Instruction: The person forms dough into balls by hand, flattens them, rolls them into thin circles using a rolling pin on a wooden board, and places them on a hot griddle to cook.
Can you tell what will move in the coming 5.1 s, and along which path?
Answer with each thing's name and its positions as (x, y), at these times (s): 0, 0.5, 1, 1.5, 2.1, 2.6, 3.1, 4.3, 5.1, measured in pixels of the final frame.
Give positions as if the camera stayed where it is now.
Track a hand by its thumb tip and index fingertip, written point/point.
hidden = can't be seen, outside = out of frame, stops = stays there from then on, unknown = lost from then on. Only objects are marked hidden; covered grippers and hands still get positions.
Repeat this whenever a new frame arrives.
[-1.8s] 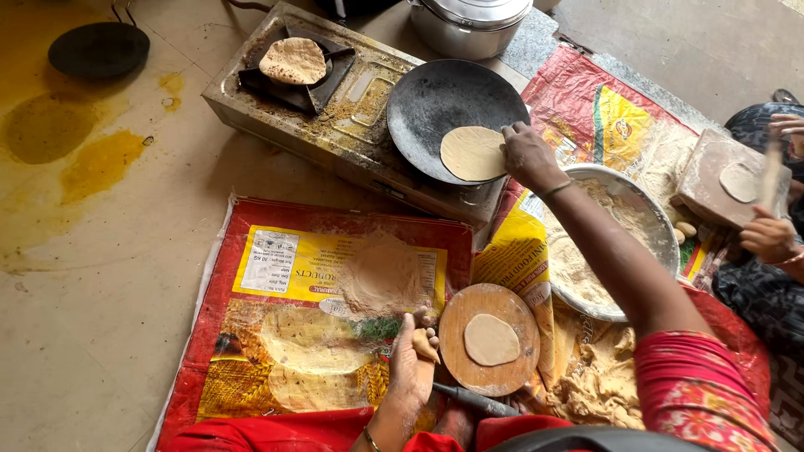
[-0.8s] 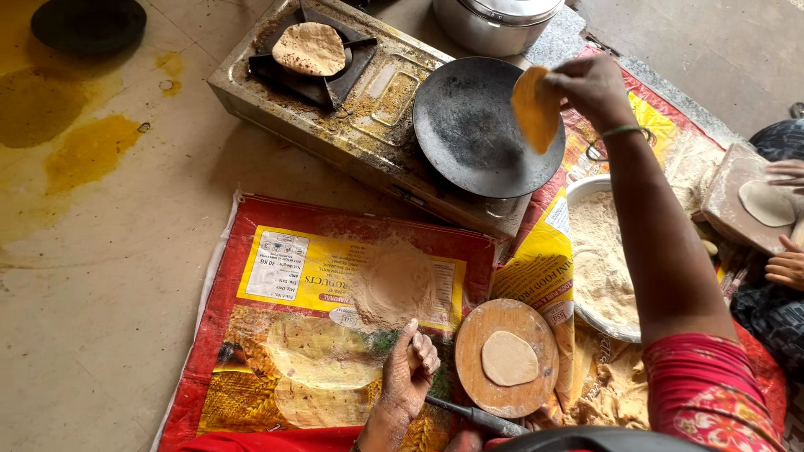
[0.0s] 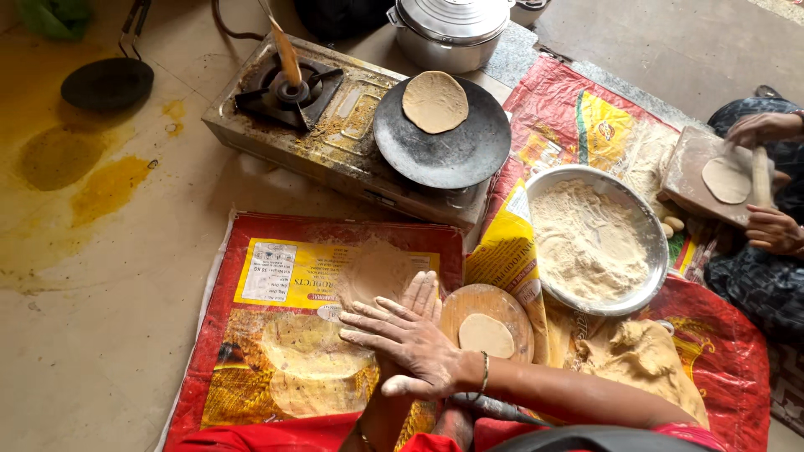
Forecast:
small dough ball: hidden hidden (463, 348) (464, 351) (667, 257) hidden hidden hidden hidden
left hand: (378, 355)/(370, 305) (426, 308)/(459, 257) (414, 281)/(493, 268) (425, 295)/(462, 273) (395, 281)/(438, 264) (418, 282)/(461, 270) (424, 283)/(465, 272) (450, 306)/(443, 248) (454, 285)/(452, 213)
right hand: (381, 388)/(345, 326) (473, 376)/(437, 297) (553, 275)/(481, 227) (477, 300)/(428, 263) (666, 266)/(662, 260) (614, 341)/(655, 332) (623, 336)/(645, 335) (496, 338)/(466, 264) (533, 308)/(482, 241)

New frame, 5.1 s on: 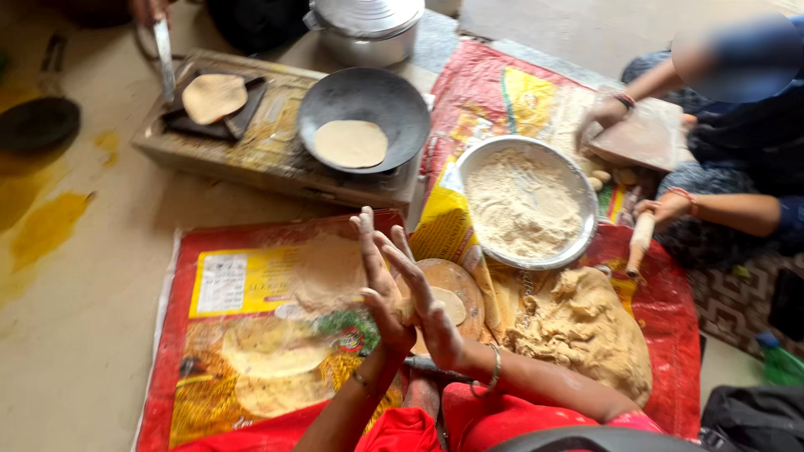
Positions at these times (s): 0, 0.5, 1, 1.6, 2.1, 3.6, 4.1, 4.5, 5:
small dough ball: (407, 310) (416, 316) (424, 310) hidden hidden hidden hidden hidden hidden
small dough ball: hidden hidden hidden hidden hidden hidden (407, 314) (414, 312) (428, 308)
left hand: (360, 299)/(362, 222) (364, 322)/(369, 238) (364, 298)/(402, 241) (431, 275)/(432, 241) (397, 278)/(443, 257) (379, 277)/(402, 266) (396, 275)/(414, 292) (347, 270)/(380, 226) (368, 282)/(410, 230)
right hand: (437, 310)/(388, 248) (435, 302)/(421, 235) (426, 281)/(422, 221) (430, 282)/(434, 229) (383, 294)/(402, 242) (544, 290)/(557, 307) (430, 339)/(421, 303) (417, 338)/(369, 279) (456, 280)/(427, 213)

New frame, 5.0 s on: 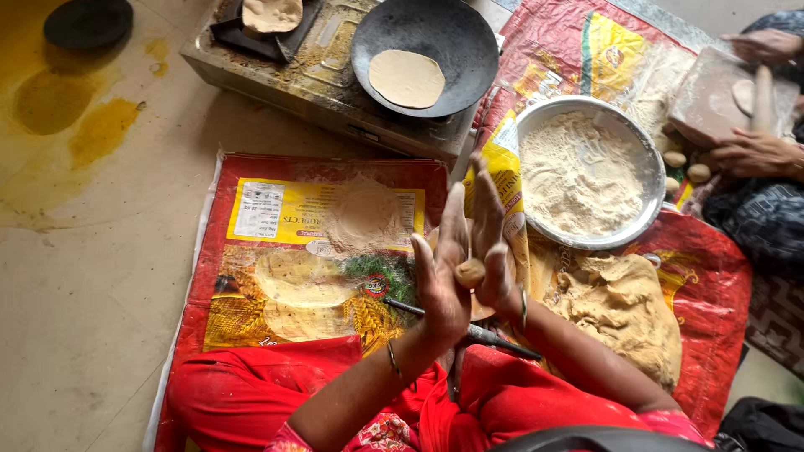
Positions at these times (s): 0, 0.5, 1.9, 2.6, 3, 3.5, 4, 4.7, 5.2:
dark rolling pin: (470, 331) (470, 331) (470, 331) (470, 331) (470, 331) (470, 331) (470, 331) (471, 315) (479, 318)
small dough ball: (470, 272) (454, 275) (420, 265) (405, 249) (468, 292) (450, 296) (582, 233) hidden hidden
left hand: (410, 235)/(460, 186) (392, 223)/(458, 183) (393, 232)/(404, 253) (401, 227)/(409, 226) (455, 247)/(484, 256) (407, 247)/(461, 237) (387, 236)/(419, 233) (445, 305)/(428, 306) (445, 302)/(425, 301)
right hand: (508, 247)/(484, 169) (460, 268)/(451, 211) (438, 280)/(447, 237) (599, 279)/(613, 288) (455, 272)/(452, 213) (506, 245)/(443, 218) (590, 230)/(591, 220) (504, 248)/(503, 230) (473, 255)/(457, 240)

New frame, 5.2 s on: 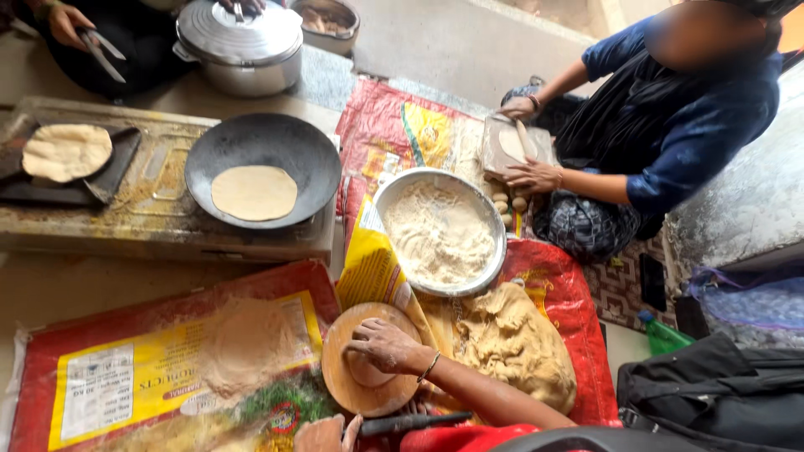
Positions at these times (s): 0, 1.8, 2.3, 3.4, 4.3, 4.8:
flattened dough disc: (369, 363) (353, 361) (363, 353) (355, 374) stops
dark rolling pin: (396, 424) outside outside (369, 387) (365, 404) (366, 394)
left hand: (358, 421)/(337, 430) outside outside (318, 384)/(308, 399) (318, 393)/(301, 416) (322, 391)/(303, 416)
right hand: (368, 360)/(348, 351) (369, 370)/(367, 364) (381, 341)/(380, 335) (409, 361)/(416, 359) (398, 370)/(406, 368) (398, 372)/(405, 371)

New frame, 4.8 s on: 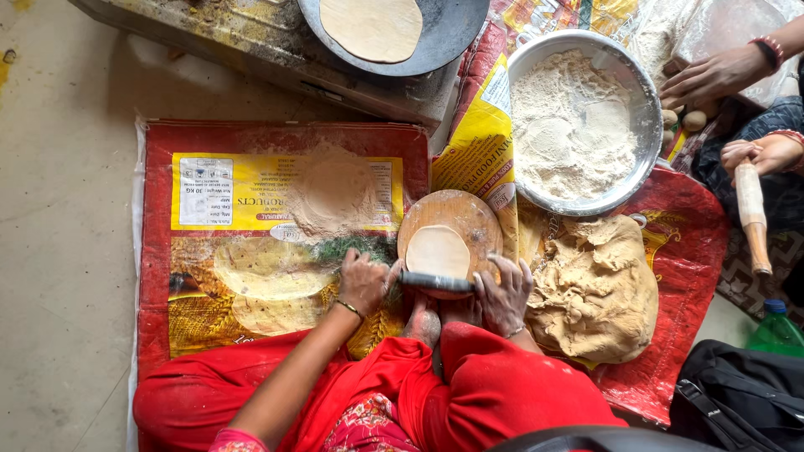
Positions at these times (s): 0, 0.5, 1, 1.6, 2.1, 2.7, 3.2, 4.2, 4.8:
round flatbread: (371, 25) (371, 25) (371, 25) (355, 45) (360, 29) (355, 52) stops
dark rolling pin: (437, 282) (444, 297) (433, 275) (434, 322) (427, 331) (427, 340) (433, 351) (436, 246) (439, 225)
left hand: (399, 266)/(377, 279) (405, 282)/(384, 293) (393, 270)/(370, 284) (390, 318)/(370, 336) (383, 325)/(366, 341) (388, 328)/(371, 339) (397, 340)/(381, 347) (387, 230)/(369, 255) (390, 200)/(392, 205)
right hand: (476, 276)/(482, 277) (485, 281)/(492, 278) (478, 259)/(485, 259) (344, 106)/(359, 68) outside (446, 228)/(444, 209) (426, 243)/(431, 229) (487, 245)/(491, 248) (482, 220)/(496, 228)

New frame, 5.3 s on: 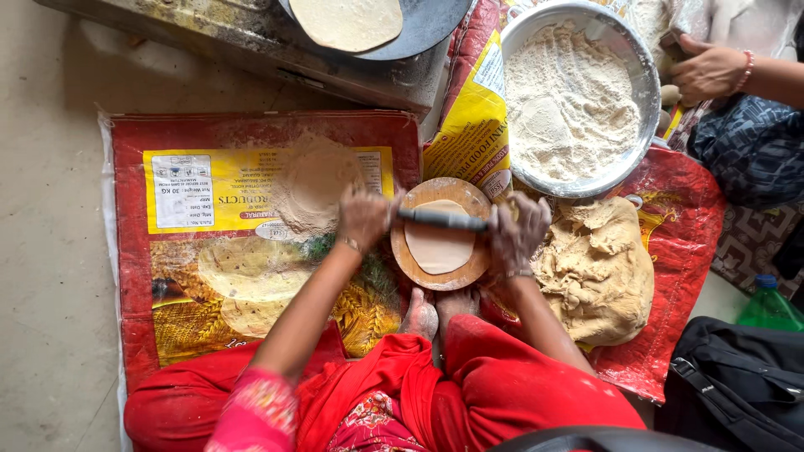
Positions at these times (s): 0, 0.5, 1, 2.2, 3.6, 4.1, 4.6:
flattened dough disc: (438, 237) (438, 237) (438, 237) (438, 237) (432, 229) outside outside
dark rolling pin: (443, 220) (444, 235) (440, 238) (441, 196) (444, 298) stops
left hand: (400, 198)/(376, 215) (406, 212)/(381, 224) (397, 218)/(376, 230) (397, 176)/(381, 190) (173, 346)/(146, 338) (171, 328)/(152, 321) (174, 321)/(158, 314)
right hand: (495, 205)/(499, 205) (496, 222)/(501, 227) (486, 229)/(493, 228) (493, 189)/(502, 191) (441, 207)/(433, 200) outside outside

